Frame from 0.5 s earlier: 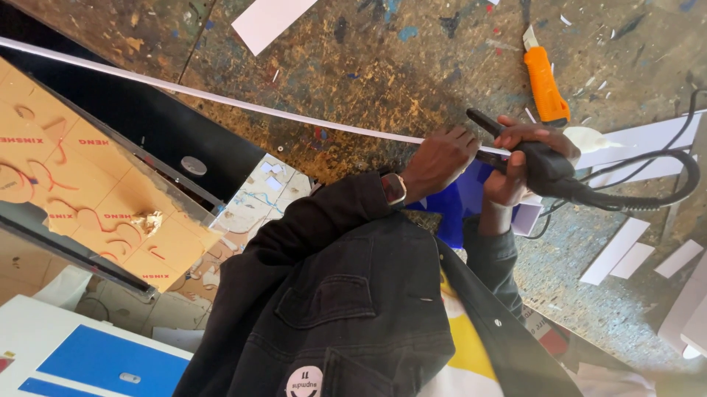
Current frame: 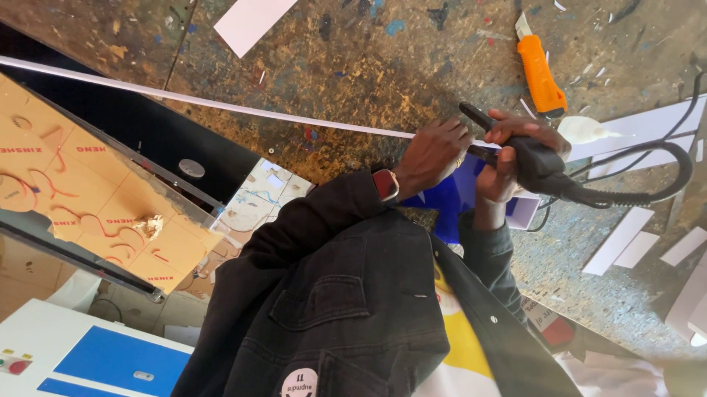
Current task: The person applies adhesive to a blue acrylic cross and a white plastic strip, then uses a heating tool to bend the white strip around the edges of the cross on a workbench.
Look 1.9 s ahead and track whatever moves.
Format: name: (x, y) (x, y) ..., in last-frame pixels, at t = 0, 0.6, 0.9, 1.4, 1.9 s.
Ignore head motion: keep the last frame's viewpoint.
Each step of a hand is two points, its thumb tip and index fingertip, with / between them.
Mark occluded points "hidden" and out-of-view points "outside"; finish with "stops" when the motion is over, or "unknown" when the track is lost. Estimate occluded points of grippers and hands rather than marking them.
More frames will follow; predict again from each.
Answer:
black corded heating tool: (535, 161) (536, 160) (537, 158) (541, 160) (612, 204)
left hand: (465, 146)/(462, 144) (472, 143)/(462, 139) (472, 147)/(465, 139) (467, 148)/(466, 139) (451, 139)/(458, 130)
right hand: (508, 154)/(530, 127) (509, 152)/(532, 125) (508, 152)/(532, 125) (512, 152)/(535, 126) (611, 194)/(622, 175)

